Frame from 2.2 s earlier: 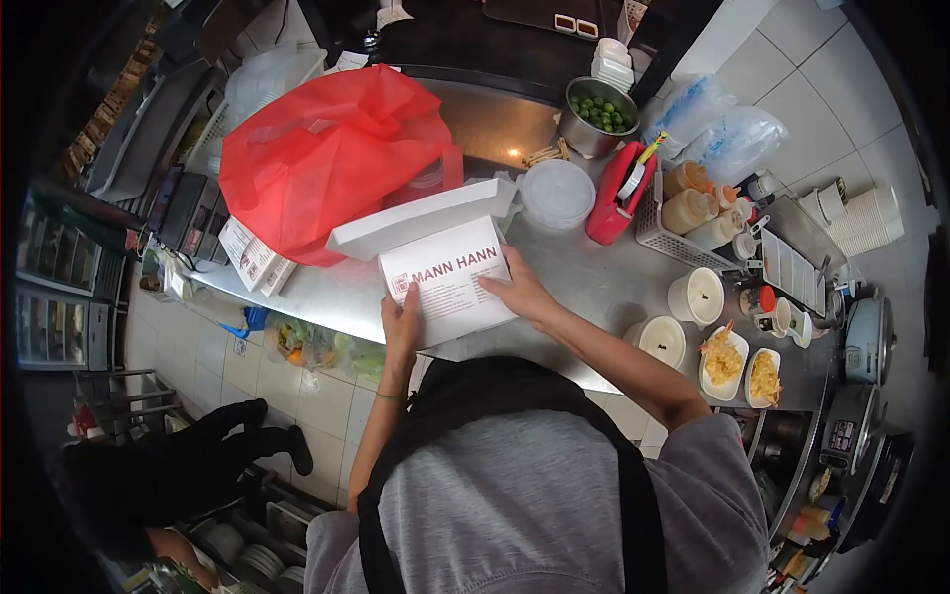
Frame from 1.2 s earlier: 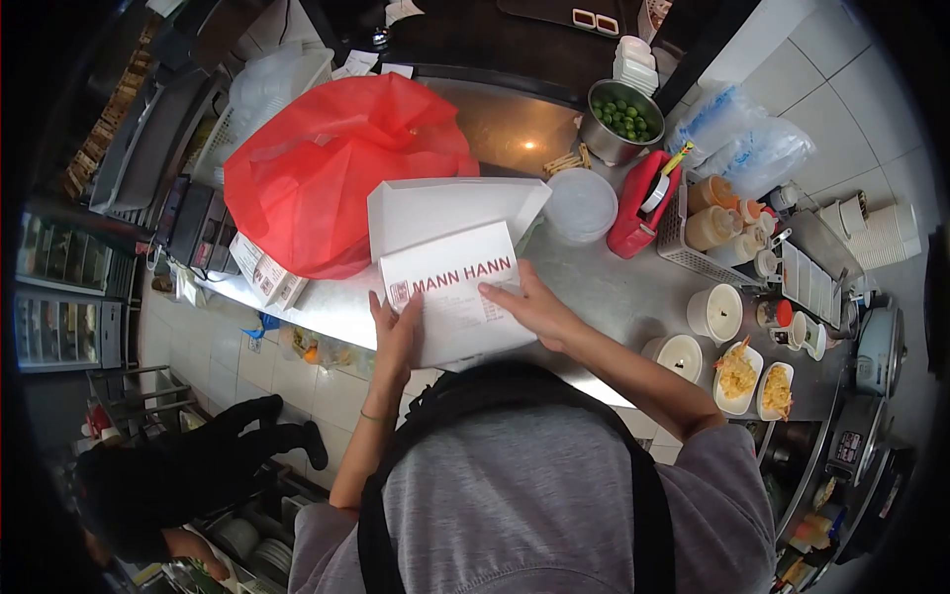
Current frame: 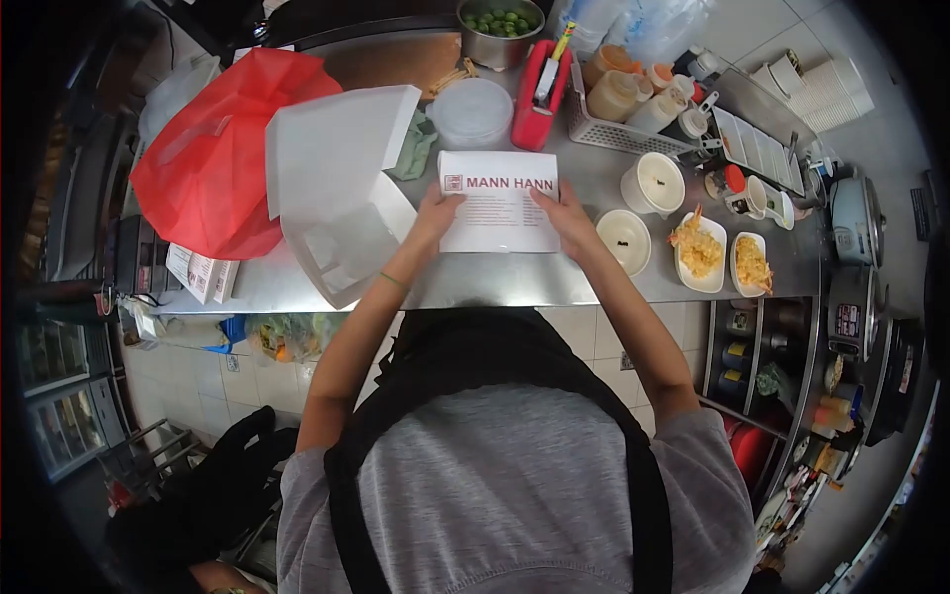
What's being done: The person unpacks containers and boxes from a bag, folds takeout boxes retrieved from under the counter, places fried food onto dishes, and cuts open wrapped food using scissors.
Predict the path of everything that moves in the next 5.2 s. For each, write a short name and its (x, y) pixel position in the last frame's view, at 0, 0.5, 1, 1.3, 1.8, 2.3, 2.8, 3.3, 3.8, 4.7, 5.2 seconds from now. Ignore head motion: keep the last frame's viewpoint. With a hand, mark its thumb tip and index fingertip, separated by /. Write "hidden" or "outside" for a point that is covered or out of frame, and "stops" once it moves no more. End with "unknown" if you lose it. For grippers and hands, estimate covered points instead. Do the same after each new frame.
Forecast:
closed MANN HANN takeout box: (499, 202) (495, 206) (495, 206) (495, 206) (495, 206) (495, 206) (500, 202) (506, 203) (517, 224) stops
open foil-lined takeout box: (344, 200) (348, 194) (317, 195) stops
bunch of fried shrimp: (696, 247) (696, 247) (696, 247) (696, 247) (696, 247) (696, 247) (696, 247) (696, 247) (696, 247) (702, 251) (722, 256)
left hand: (461, 189)/(459, 179) (408, 184)/(386, 137) (432, 214)/(426, 198) (431, 216)/(424, 201) (428, 218)/(421, 209) (433, 209)/(430, 202) (441, 207)/(434, 204) (434, 208)/(436, 185) (452, 210)/(452, 197) (702, 231)/(713, 220) (723, 243)/(735, 246)
right hand: (532, 182)/(545, 173) (512, 173)/(494, 176) (444, 178)/(438, 180) (436, 188)/(434, 188) (400, 182)/(412, 185) (422, 170)/(430, 171) (571, 165)/(563, 155) (563, 231)/(559, 218) (607, 231)/(609, 215) (706, 280)/(714, 276) (738, 274)/(751, 266)

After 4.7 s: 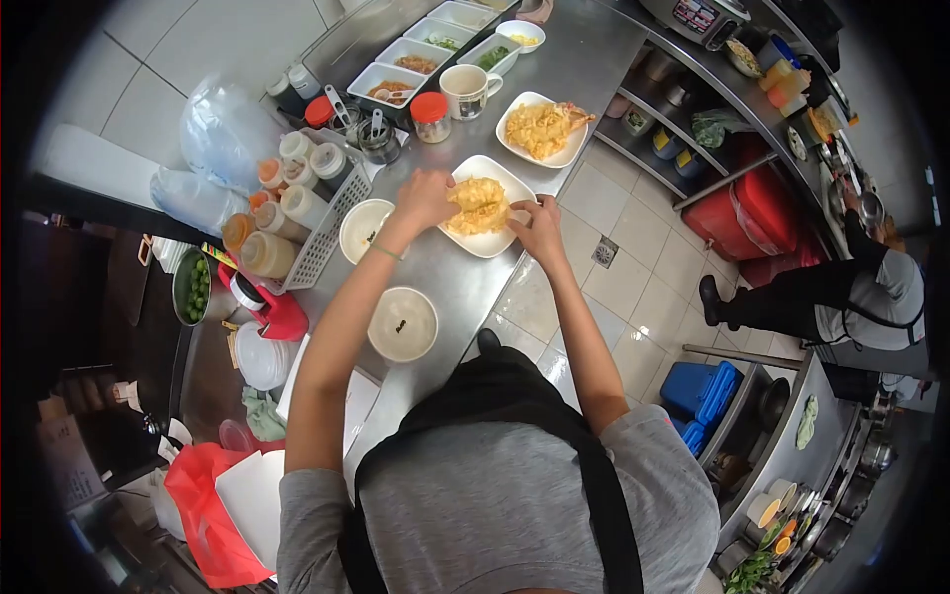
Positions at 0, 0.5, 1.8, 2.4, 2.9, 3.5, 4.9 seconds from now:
white serving dish: (484, 208) (484, 208) (484, 208) (484, 208) (484, 208) (479, 207) (306, 254)
bunch of fried shrimp: (477, 205) (479, 203) (493, 205) (473, 194) (467, 192) (473, 200) (295, 231)
left hand: (448, 204)/(445, 179) (462, 197)/(476, 178) (456, 227)/(464, 210) (453, 195)/(466, 170) (437, 192)/(451, 164) (468, 246)/(448, 230) (270, 263)/(291, 263)
right hand: (510, 220)/(513, 205) (503, 204)/(509, 172) (502, 189)/(509, 171) (480, 206)/(503, 184) (495, 194)/(512, 180) (514, 197)/(527, 195) (521, 169)/(527, 176)

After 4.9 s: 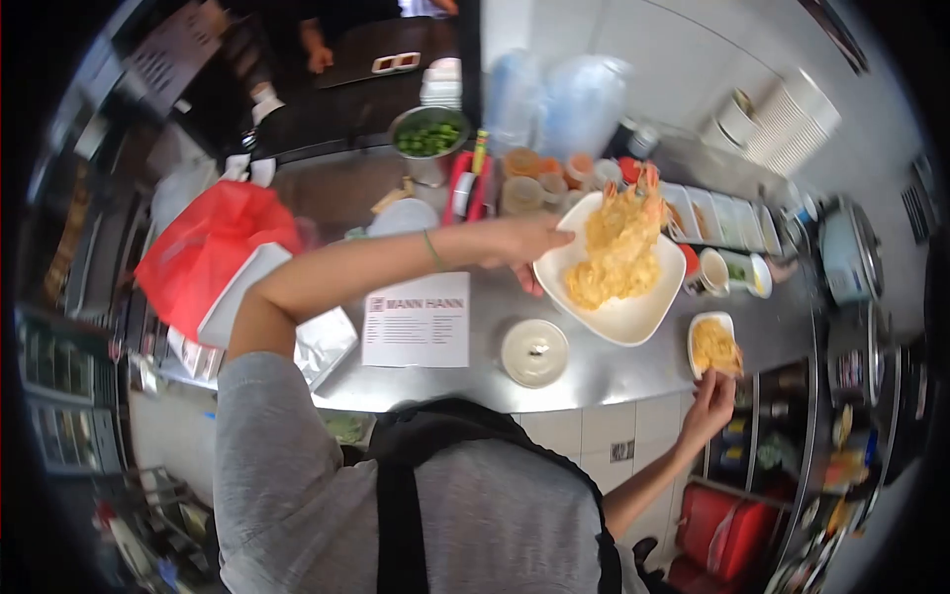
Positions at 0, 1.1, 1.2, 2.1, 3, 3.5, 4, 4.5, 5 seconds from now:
white serving dish: (612, 270) (318, 123) (312, 123) (310, 120) (381, 38) stops
bunch of fried shrimp: (617, 249) (315, 111) (314, 113) hidden (381, 35) stops
bunch of fried shrimp: (715, 347) (715, 347) (715, 347) (714, 345) (735, 367) (733, 364) (722, 348) (714, 351) (710, 371)
left hand: (572, 233)/(568, 246) (317, 119)/(322, 117) (325, 131)/(328, 128) (399, 148)/(405, 148) (729, 357)/(737, 354) (734, 354)/(736, 346) (733, 333)/(737, 323) (728, 319)/(728, 312) (726, 294)/(722, 295)
right hand: (712, 368)/(707, 374) (673, 411)/(678, 410) (672, 419)/(669, 419) (728, 366)/(742, 346) (779, 379)/(780, 376) (763, 379)/(763, 372) (739, 361)/(735, 356) (743, 355)/(757, 341) (758, 350)/(769, 347)

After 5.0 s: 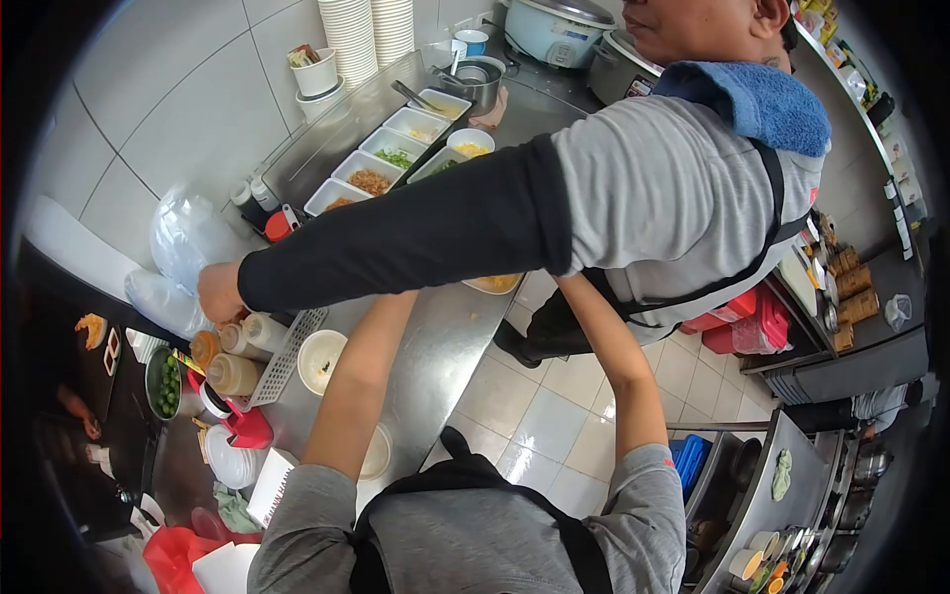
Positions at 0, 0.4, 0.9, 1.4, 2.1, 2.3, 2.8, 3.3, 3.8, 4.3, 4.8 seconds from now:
open foil-lined takeout box: (227, 570) (227, 570) (227, 570) (227, 570) outside (265, 589) (252, 592) stops
white serving dish: (493, 281) (482, 257) (485, 253) (408, 294) (156, 417) (147, 409) (144, 391) (82, 368) stops
bunch of fried shrimp: (497, 281) (483, 258) (485, 255) (402, 301) (153, 409) (144, 402) (143, 383) (80, 361) stops
left hand: (436, 213)/(438, 214) (441, 220)/(445, 226) (485, 312)/(485, 310) (382, 555)/(372, 542) (297, 592)/(295, 590) outside/(290, 586) outside/(269, 592) outside outside outside outside
right hand: (517, 214)/(525, 197) (541, 233)/(550, 225) (512, 248)/(511, 252) (432, 252)/(424, 248) (144, 442)/(145, 440) (138, 432)/(138, 428) (132, 408)/(137, 398) (75, 328)/(83, 340) (101, 333)/(105, 311) (100, 317)/(106, 316) (125, 424)/(133, 425)

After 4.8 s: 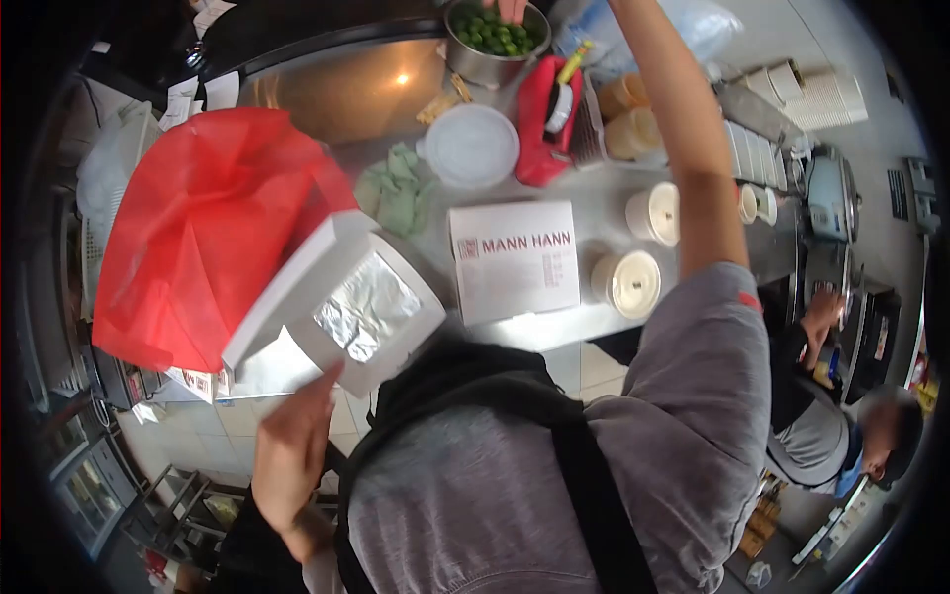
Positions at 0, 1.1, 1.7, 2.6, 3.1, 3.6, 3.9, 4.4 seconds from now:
black-handled scissors: hidden (610, 337) (606, 338) (607, 333) (593, 300) (602, 289) (591, 300) (599, 305)
left hand: (327, 408)/(331, 362) (623, 337)/(625, 317) (577, 210)/(576, 197) stops
right hand: outside/(490, 3) (605, 376)/(599, 372) (605, 353)/(603, 377) (605, 349)/(605, 369) (590, 311)/(586, 331) (604, 299)/(603, 332) (590, 317)/(585, 334) (599, 319)/(595, 339)

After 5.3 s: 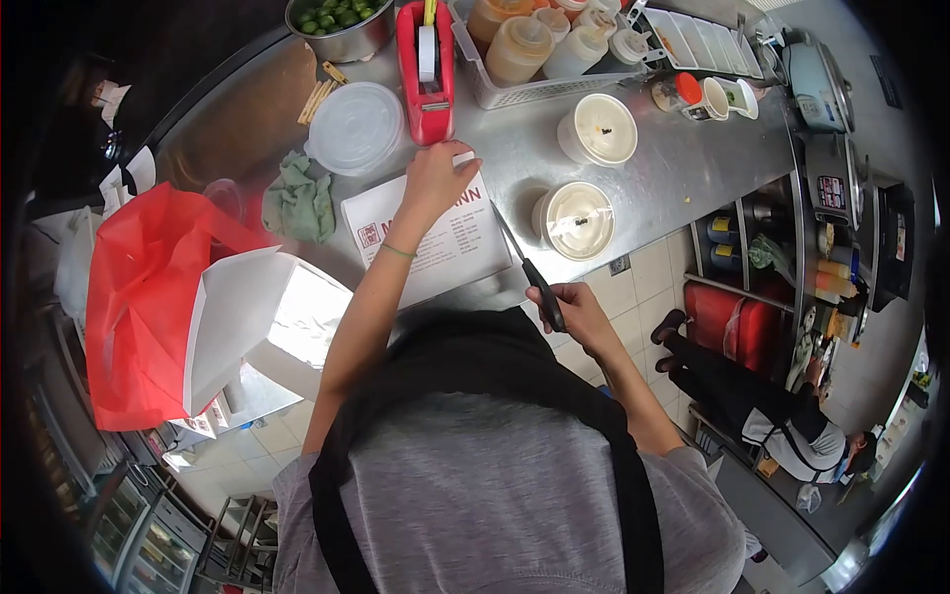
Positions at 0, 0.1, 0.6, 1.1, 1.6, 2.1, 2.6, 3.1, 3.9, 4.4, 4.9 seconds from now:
black-handled scissors: (531, 272) (532, 271) (523, 278) (523, 278) (518, 274) (536, 261) (440, 336) (388, 356) (373, 346) (529, 373) (538, 301)
left hand: (478, 160)/(467, 153) (478, 161)/(469, 154) (478, 160)/(466, 151) (478, 159)/(468, 148) (477, 159)/(469, 149) (464, 157)/(467, 148) (339, 235)/(342, 201) (339, 218)/(343, 199) (334, 208)/(338, 192) (381, 365)/(385, 335) (417, 332)/(412, 316)
right hand: (529, 290)/(541, 311) (530, 287)/(544, 309) (518, 288)/(534, 315) (516, 283)/(534, 311) (510, 283)/(527, 302) (548, 241)/(543, 292) (444, 356)/(473, 374) (376, 370)/(409, 388) (371, 360)/(396, 380) (525, 400)/(531, 377) (546, 331)/(597, 296)

